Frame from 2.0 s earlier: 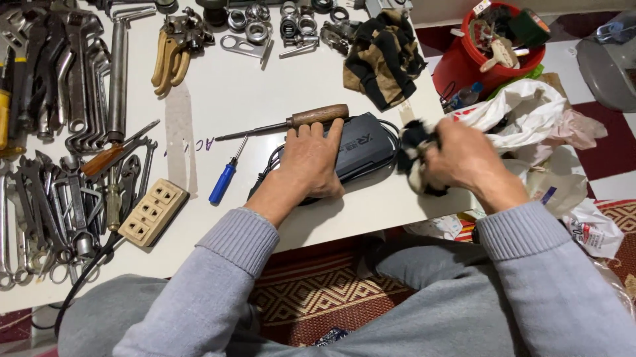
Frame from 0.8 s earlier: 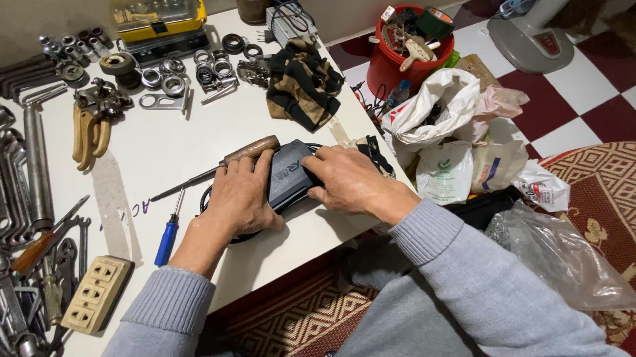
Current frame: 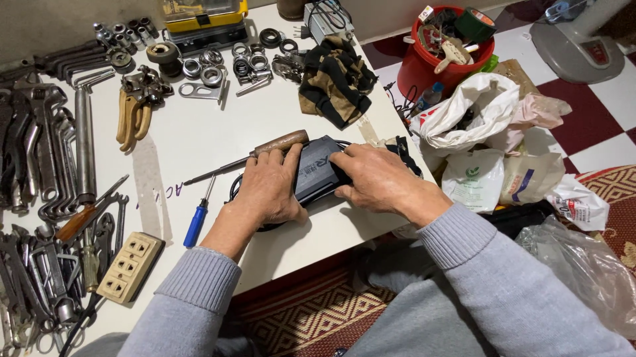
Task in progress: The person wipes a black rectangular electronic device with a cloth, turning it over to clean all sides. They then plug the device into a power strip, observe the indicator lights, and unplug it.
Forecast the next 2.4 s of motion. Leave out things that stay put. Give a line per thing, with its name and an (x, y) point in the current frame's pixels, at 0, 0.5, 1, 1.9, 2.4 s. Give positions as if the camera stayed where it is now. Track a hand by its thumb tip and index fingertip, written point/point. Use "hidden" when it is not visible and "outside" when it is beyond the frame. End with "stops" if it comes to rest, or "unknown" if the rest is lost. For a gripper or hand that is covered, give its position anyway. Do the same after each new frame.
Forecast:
right hand: (336, 193)/(334, 163) (337, 193)/(333, 162) (338, 194)/(333, 163) (336, 193)/(332, 163) (355, 65)/(383, 32)

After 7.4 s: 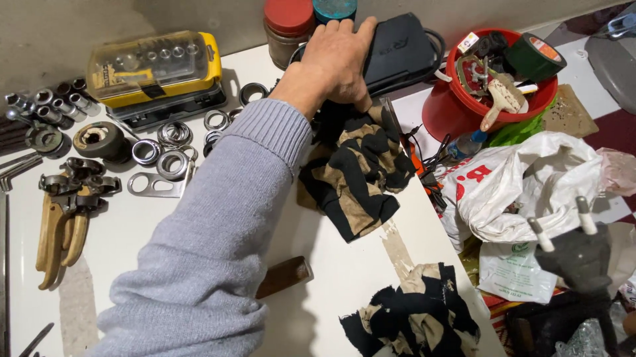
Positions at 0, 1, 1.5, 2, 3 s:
dark charger with coiled cable: (378, 60) (341, 82) (326, 85) (314, 92) (314, 92)
left hand: (366, 110)/(375, 16) (330, 129)/(337, 43) (313, 136)/(323, 45) (286, 178)/(282, 95) outside

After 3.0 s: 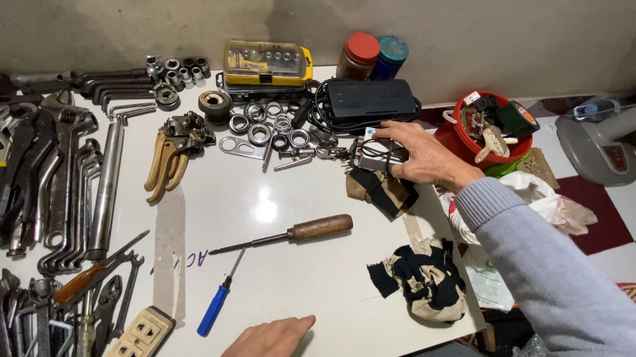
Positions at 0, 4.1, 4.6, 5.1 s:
silver metal power adapter with cord: (380, 154) (393, 156) stops
black charger with cartoon label and indicator lights: hidden (514, 268) (492, 292) (560, 294)
right hand: (401, 171)/(375, 133) (534, 292)/(537, 266) (495, 318)/(503, 286) (597, 328)/(598, 299)

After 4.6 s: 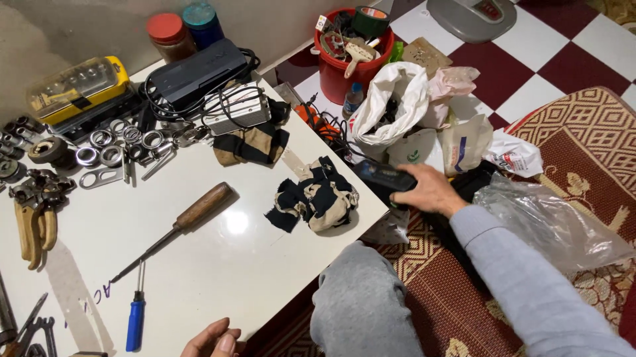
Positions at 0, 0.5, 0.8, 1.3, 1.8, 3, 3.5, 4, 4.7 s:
black charger with cartoon label and indicator lights: (386, 178) (415, 148) (407, 176) (431, 162) (427, 197) (496, 201) (535, 198) outside (160, 343)
right hand: (393, 199)/(395, 169) (445, 159)/(445, 135) (429, 196)/(429, 158) (456, 188)/(460, 145) (442, 212)/(449, 185) (532, 233)/(552, 198) unknown

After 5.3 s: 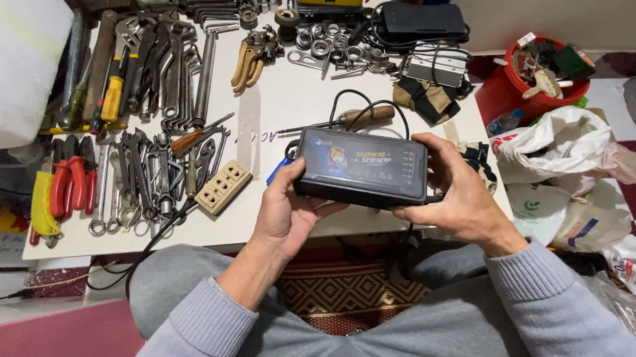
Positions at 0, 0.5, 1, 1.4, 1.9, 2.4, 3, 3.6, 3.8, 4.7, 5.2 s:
black charger with cartoon label and indicator lights: (362, 168) (350, 177) (338, 199) (334, 210) (335, 212) (326, 213) (331, 208) stops
left hand: (301, 163)/(317, 164) (305, 180)/(306, 178) (292, 193)/(296, 186) (295, 190)/(274, 187) (294, 191)/(269, 177) (286, 178)/(285, 176) (290, 172)/(270, 174) (290, 172)/(272, 174) (292, 169)/(274, 172) (248, 178)/(219, 156) (235, 196)/(208, 185)
right hand: (400, 214)/(412, 138) (391, 218)/(397, 141) (404, 232)/(385, 195) (396, 240)/(395, 224) (373, 262)/(361, 183) (348, 256)/(343, 187) (352, 187)/(358, 164) (359, 150)/(364, 142) (383, 140)/(390, 136) (332, 151)/(337, 143) (230, 144)/(234, 142)

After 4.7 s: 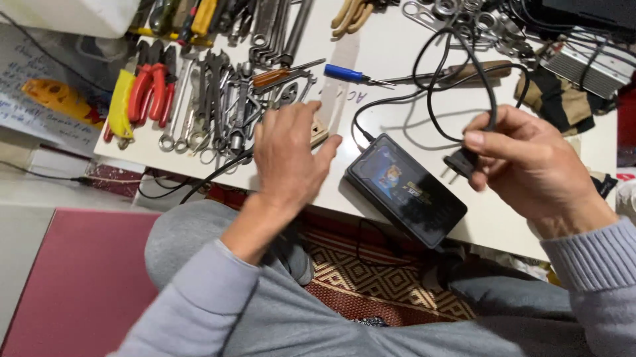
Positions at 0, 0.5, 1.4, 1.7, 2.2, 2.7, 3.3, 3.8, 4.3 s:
beige power strip: (310, 137) (296, 138) (295, 138) (294, 139) (294, 140) (293, 140) (287, 138) (289, 129) (291, 133)
left hand: (340, 139)/(318, 106) (310, 153)/(285, 133) (303, 155)/(289, 133) (308, 156)/(289, 133) (303, 155)/(288, 134) (299, 157)/(286, 136) (294, 128)/(281, 121) (293, 139)/(283, 121) (285, 138)/(280, 121)
right hand: (464, 139)/(473, 131) (338, 96)/(343, 95) (300, 121)/(307, 115) (302, 122)/(308, 117) (290, 125)/(298, 123) (291, 125)/(298, 119) (300, 122)/(309, 122) (306, 132)/(308, 128) (306, 132)/(309, 132)

